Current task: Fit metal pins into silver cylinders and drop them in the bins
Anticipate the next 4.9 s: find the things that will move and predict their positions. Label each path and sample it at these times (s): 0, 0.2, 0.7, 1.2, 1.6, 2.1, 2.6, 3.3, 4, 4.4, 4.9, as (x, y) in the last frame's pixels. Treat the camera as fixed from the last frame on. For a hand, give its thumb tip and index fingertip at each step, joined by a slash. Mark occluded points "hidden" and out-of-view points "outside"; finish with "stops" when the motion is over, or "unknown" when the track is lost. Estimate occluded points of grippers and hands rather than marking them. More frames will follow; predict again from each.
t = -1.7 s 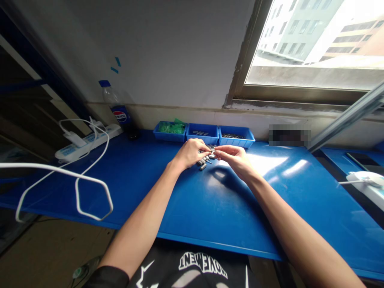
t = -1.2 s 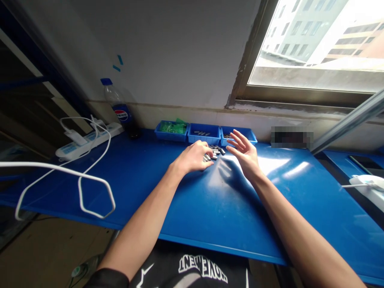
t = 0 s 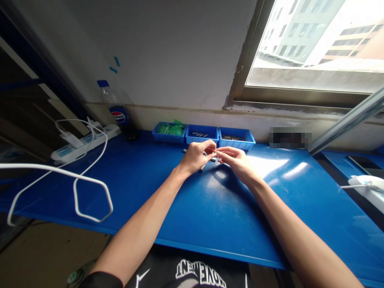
small silver cylinder: hidden hidden hidden hidden (209, 153) (211, 151) (209, 137) hidden hidden hidden hidden
small silver cylinder: hidden hidden hidden hidden hidden hidden hidden (205, 150) (209, 150) (211, 136) hidden
left hand: (217, 155)/(215, 153) (216, 153)/(216, 152) (206, 169)/(207, 166) (203, 167)/(209, 164) (210, 155)/(212, 151) (209, 155)/(212, 151) (193, 172)/(194, 162) (204, 152)/(208, 147) (208, 153)/(213, 149) (193, 158)/(197, 154) (193, 161)/(198, 155)
right hand: (218, 154)/(215, 152) (218, 153)/(217, 151) (225, 148)/(229, 134) (223, 149)/(222, 142) (214, 155)/(211, 152) (215, 155)/(212, 153) (214, 152)/(215, 138) (214, 153)/(211, 149) (213, 153)/(212, 150) (212, 153)/(214, 136) (213, 152)/(213, 144)

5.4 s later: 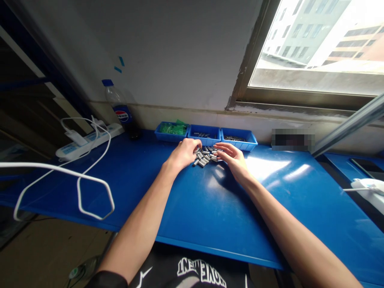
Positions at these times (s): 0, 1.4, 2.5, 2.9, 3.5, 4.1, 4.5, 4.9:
left hand: (195, 154)/(202, 150) (194, 158)/(196, 156) (209, 154)/(216, 145) (200, 148)/(202, 144) (189, 153)/(197, 147) (211, 151)/(211, 143) (212, 156)/(214, 145) (198, 148)/(202, 144)

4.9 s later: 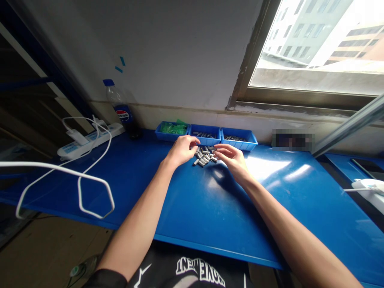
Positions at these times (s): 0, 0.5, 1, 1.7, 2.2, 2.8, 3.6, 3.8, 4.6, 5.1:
left hand: (198, 147)/(202, 144) (192, 151)/(194, 151) (192, 145)/(198, 141) (204, 148)/(208, 143) (211, 155)/(216, 144) (197, 156)/(199, 154) (210, 152)/(211, 144) (213, 154)/(213, 147) (196, 153)/(202, 150) (198, 151)/(202, 145)
right hand: (214, 153)/(214, 147) (218, 151)/(219, 140) (219, 151)/(218, 143) (217, 151)/(216, 145) (216, 154)/(214, 149) (216, 152)/(218, 137) (216, 151)/(214, 146) (216, 153)/(213, 148) (215, 154)/(216, 140) (216, 152)/(215, 148)

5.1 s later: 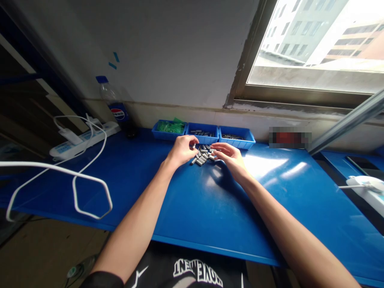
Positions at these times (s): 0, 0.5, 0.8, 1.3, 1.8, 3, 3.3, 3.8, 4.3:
small silver cylinder: (197, 146) (209, 147) (211, 149) (210, 147) hidden hidden hidden hidden hidden
left hand: (195, 150)/(200, 144) (211, 148)/(210, 143) (211, 152)/(210, 144) (197, 145)/(204, 143) (193, 151)/(197, 149) (211, 151)/(211, 144) (205, 149)/(209, 147) (191, 153)/(198, 149) (205, 148)/(205, 140)

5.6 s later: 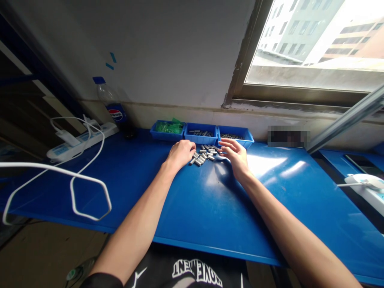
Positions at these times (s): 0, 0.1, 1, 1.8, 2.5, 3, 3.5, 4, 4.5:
left hand: (195, 150)/(196, 151) (193, 150)/(194, 151) (196, 143)/(202, 140) (196, 141)/(202, 141) (190, 152)/(197, 149) (190, 153)/(195, 151) (199, 148)/(204, 142) (205, 151)/(208, 149) (196, 156)/(200, 157)
right hand: (222, 146)/(221, 141) (222, 147)/(221, 141) (221, 147)/(220, 143) (222, 143)/(222, 140) (224, 144)/(224, 136) (224, 145)/(222, 139) (221, 147)/(218, 142) (212, 151)/(210, 150) (227, 141)/(231, 133)

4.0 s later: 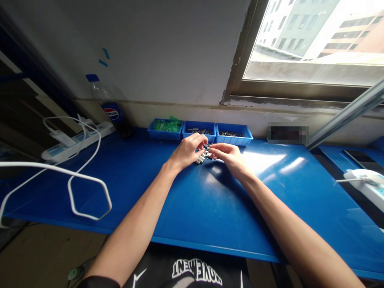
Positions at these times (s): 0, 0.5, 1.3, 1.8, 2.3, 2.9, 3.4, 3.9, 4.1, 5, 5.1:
small silver cylinder: hidden hidden (190, 164) (190, 164) (190, 164) (190, 164) (190, 164) (190, 158) (194, 150) (203, 150) (204, 149)
left hand: (203, 149)/(207, 147) (194, 155)/(199, 155) (201, 149)/(202, 142) (202, 154)/(203, 151) (194, 156)/(196, 154) (208, 153)/(205, 146) (209, 155)/(208, 149) (190, 163)/(194, 157) (192, 155)/(198, 150) (207, 156)/(203, 144) (205, 157)/(203, 148)
right hand: (211, 150)/(209, 149) (226, 139)/(229, 130) (213, 146)/(212, 141) (208, 151)/(208, 150) (213, 146)/(213, 138) (209, 149)/(205, 147) (209, 151)/(206, 149) (213, 146)/(214, 134) (214, 146)/(212, 141) (208, 152)/(205, 149) (208, 152)/(207, 149)

